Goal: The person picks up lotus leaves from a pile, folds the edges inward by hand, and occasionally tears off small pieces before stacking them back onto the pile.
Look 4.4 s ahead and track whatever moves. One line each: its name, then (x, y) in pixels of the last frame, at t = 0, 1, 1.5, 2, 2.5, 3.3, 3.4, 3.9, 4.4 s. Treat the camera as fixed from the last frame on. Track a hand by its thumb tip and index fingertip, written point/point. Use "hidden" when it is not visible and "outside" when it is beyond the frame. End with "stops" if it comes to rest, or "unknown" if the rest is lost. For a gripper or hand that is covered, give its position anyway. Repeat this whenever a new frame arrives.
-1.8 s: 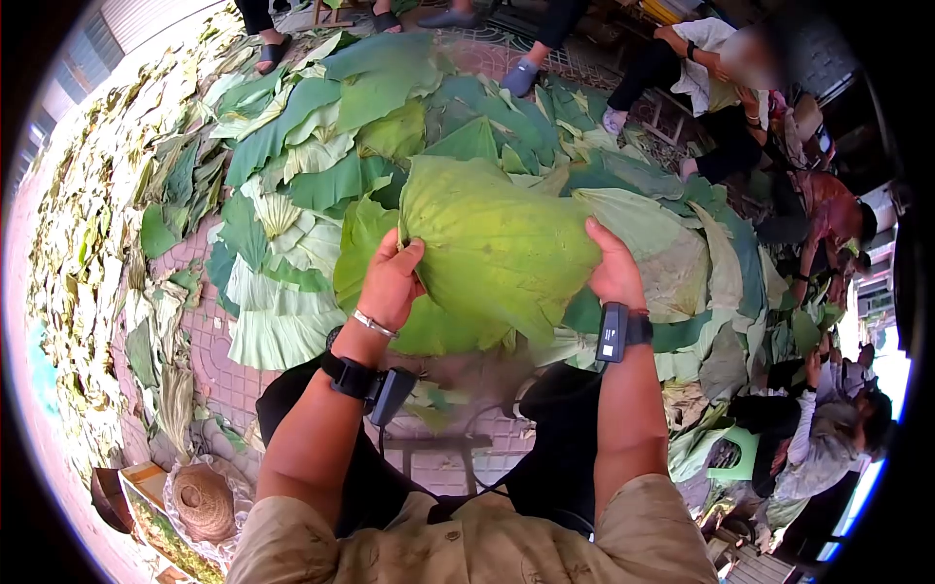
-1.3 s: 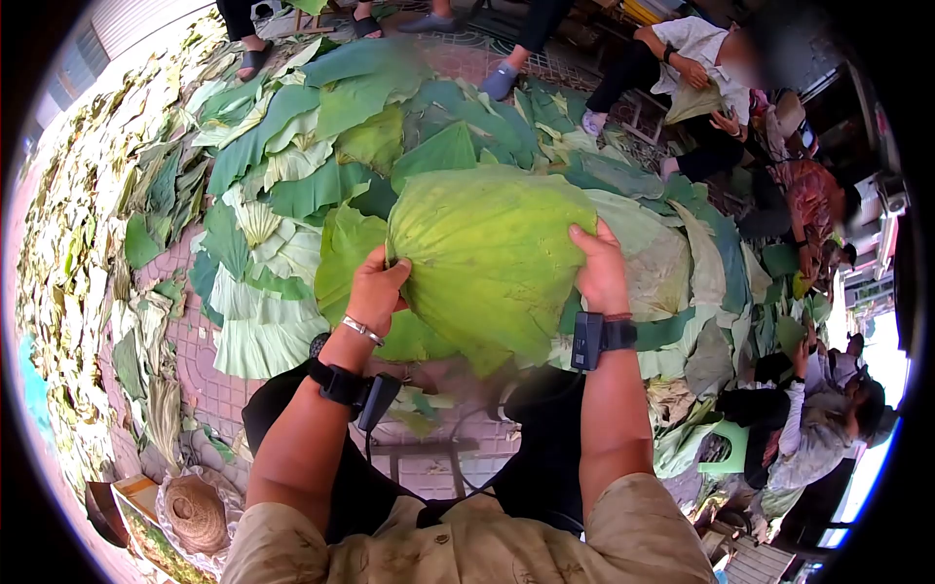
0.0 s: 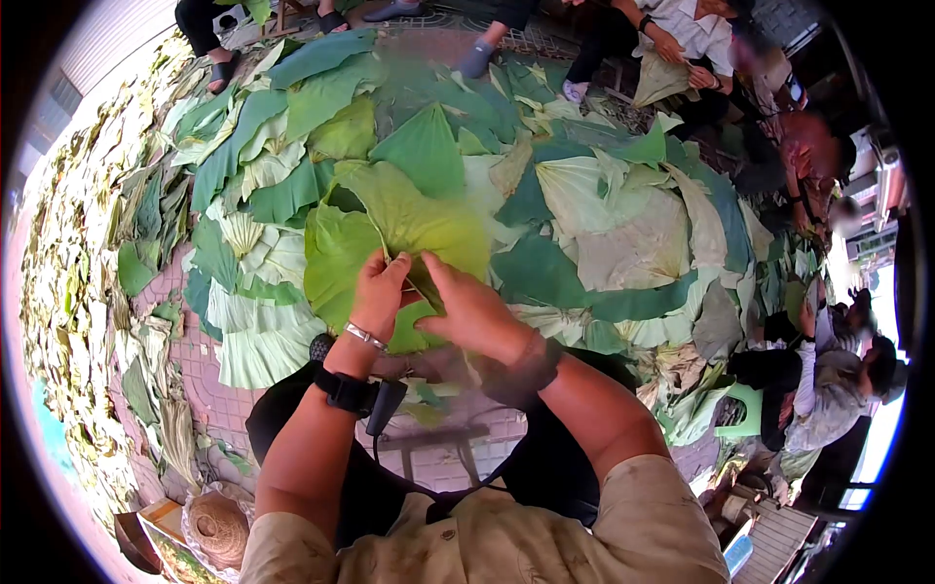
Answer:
lotus leaf with pale cream underside: (421, 234) (680, 235) (675, 242) stops
yellow-green lotus leaf: (339, 270) (339, 270) (339, 270) (344, 276) (331, 282) (312, 368) (347, 283) (409, 217) (467, 229)
left hand: (404, 255)/(408, 248) (433, 287)/(425, 263) (452, 310)/(445, 290) (417, 344)/(409, 332) (412, 353)/(412, 343) (396, 259)/(391, 252) (368, 241)/(373, 233) (360, 236)/(358, 212) (413, 278)/(375, 238)
right hand: (426, 308)/(430, 252) (679, 295)/(691, 289) (563, 207)/(558, 202) (414, 263)/(420, 244) (395, 262)/(399, 260) (440, 238)/(430, 209) (479, 228)/(478, 197) (577, 193)/(555, 182) (536, 218)/(529, 209)

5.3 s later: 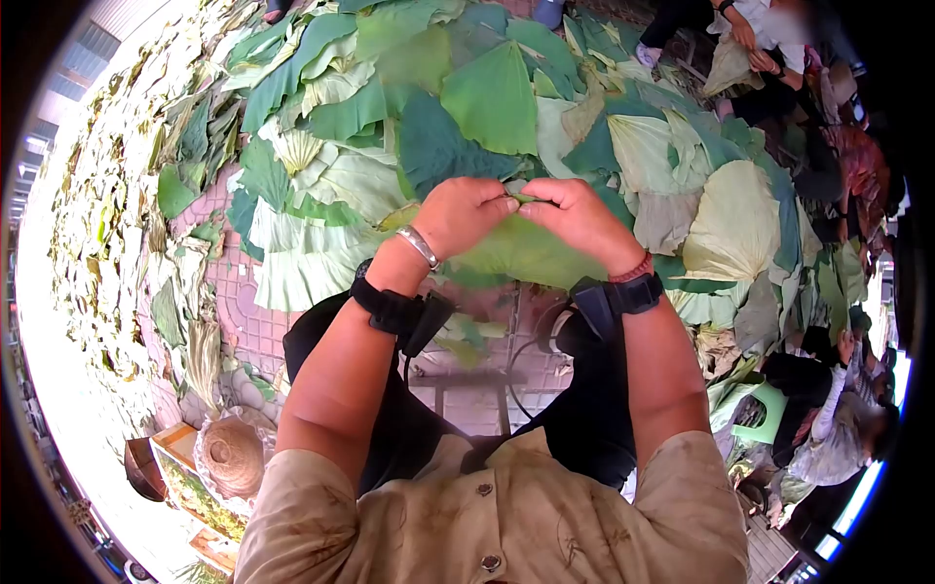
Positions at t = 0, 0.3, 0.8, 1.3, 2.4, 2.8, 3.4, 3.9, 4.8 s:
yellow-green lotus leaf: (514, 251) (509, 248) (509, 243) (505, 242) (500, 244) (502, 241) (493, 240) (484, 242) (478, 250)
left hand: (511, 203)/(493, 211) (514, 201)/(495, 211) (517, 199)/(507, 214) (512, 211)/(506, 216) (509, 225)/(503, 225) (512, 225)/(510, 224) (510, 221)/(510, 218) (510, 218)/(511, 218) (503, 229)/(495, 227)
right hand: (526, 211)/(524, 201) (525, 208)/(524, 203) (525, 208)/(532, 205) (529, 203)/(533, 198) (529, 229)/(534, 215) (528, 226)/(537, 216) (525, 229)/(535, 219) (524, 230)/(534, 222) (521, 232)/(528, 223)

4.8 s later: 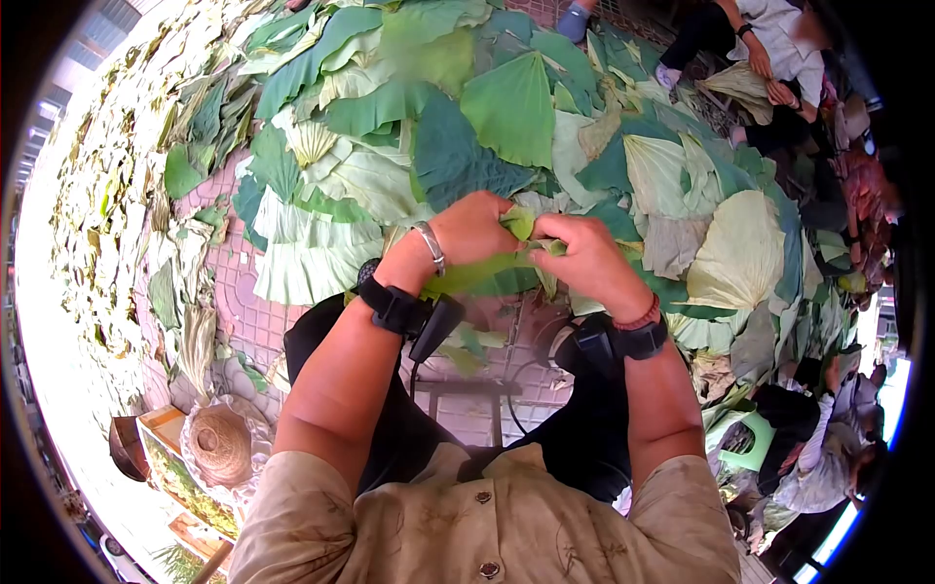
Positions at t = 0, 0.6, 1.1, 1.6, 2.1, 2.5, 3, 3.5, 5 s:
yellow-green lotus leaf: (497, 266) (507, 270) (506, 273) (526, 241) (525, 223) (532, 270) (525, 289) (517, 294) (519, 296)
left hand: (518, 244)/(510, 241) (520, 252)/(513, 246) (510, 254)/(509, 246) (514, 184)/(494, 129) (539, 243)/(566, 206) (530, 251)/(533, 231) (534, 256)/(534, 252) (529, 255)/(533, 250) (527, 264)/(514, 250)
right hand: (537, 249)/(544, 241) (540, 251)/(543, 235) (532, 262)/(538, 246) (559, 239)/(561, 225) (549, 236)/(562, 231) (552, 252)/(555, 238) (548, 252)/(547, 240) (553, 251)/(557, 236) (547, 265)/(547, 249)

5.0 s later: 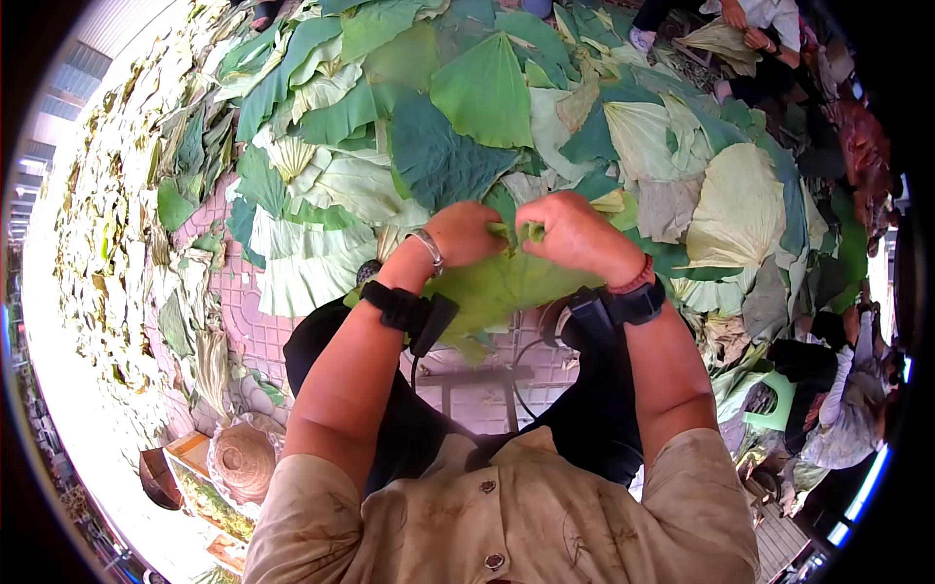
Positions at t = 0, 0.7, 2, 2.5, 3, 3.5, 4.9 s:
yellow-green lotus leaf: (504, 280) (539, 144) (522, 114) (522, 118) (524, 124) (532, 125) (528, 154)
left hand: (508, 246)/(495, 234) (472, 181)/(421, 159) (482, 172)/(482, 153) (481, 171)/(477, 152) (484, 173)/(479, 155) (492, 181)/(493, 164) (494, 185)/(496, 173)
right hand: (527, 245)/(525, 229) (603, 165)/(606, 158) (585, 169)/(591, 149) (562, 164)/(568, 167) stops

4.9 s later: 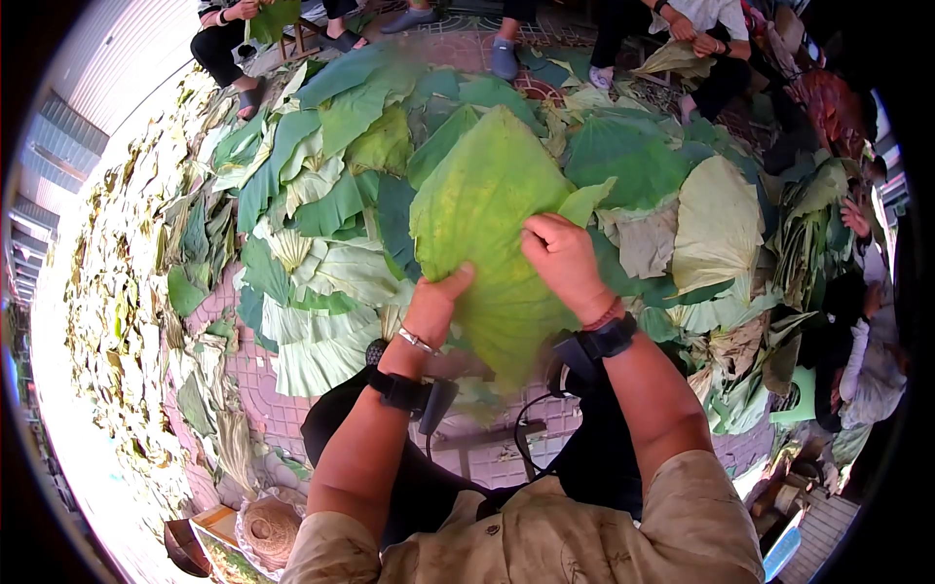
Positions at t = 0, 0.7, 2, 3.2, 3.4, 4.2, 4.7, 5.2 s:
yellow-green lotus leaf: (494, 234) (482, 230) (486, 233) (485, 232) (489, 230) (468, 240) (462, 249) (460, 251)
right hand: (530, 233)/(534, 234) (519, 245)/(523, 240) (505, 260)/(511, 256) (496, 268)/(502, 260) (490, 272)/(496, 269) (489, 286)/(493, 273) (485, 290)/(486, 278) (482, 296)/(481, 288)

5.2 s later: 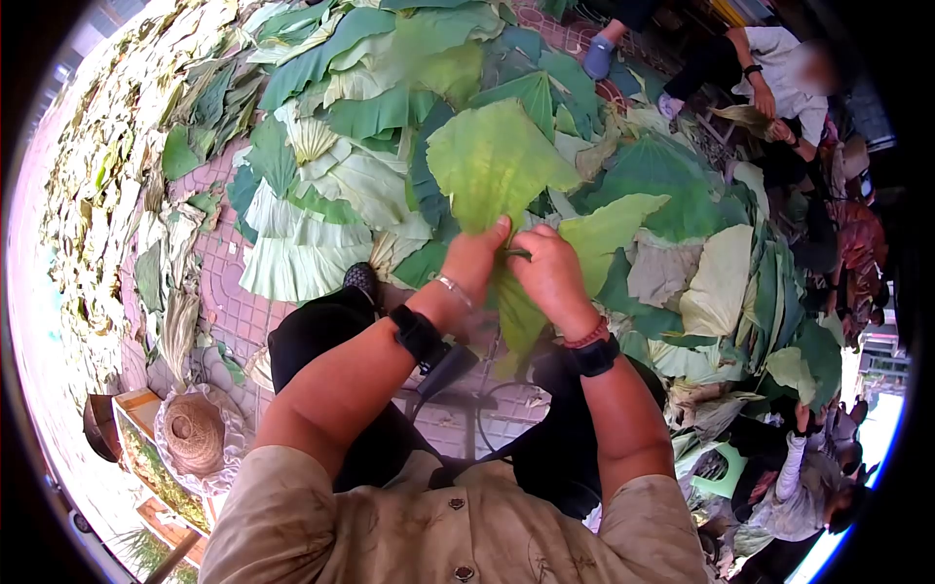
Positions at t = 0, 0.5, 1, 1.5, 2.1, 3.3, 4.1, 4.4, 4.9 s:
yellow-green lotus leaf: (508, 204) (499, 185) (524, 214) (521, 236) (509, 209) (579, 268) (692, 204) (696, 234) (696, 234)
left hand: (500, 216)/(510, 228) (496, 202)/(512, 209) (524, 234)/(521, 236) (504, 214)/(502, 223) (500, 228)/(494, 218) (533, 255)/(529, 236) (499, 323)/(497, 308) (517, 372)/(514, 356) (524, 378)/(522, 360)
right hand: (514, 258)/(516, 249) (507, 265)/(506, 245) (528, 263)/(533, 251) (532, 257)/(538, 251) (535, 268)/(531, 262) (606, 268)/(603, 265) (739, 267)/(743, 264) (704, 338)/(706, 337) (730, 378)/(727, 371)

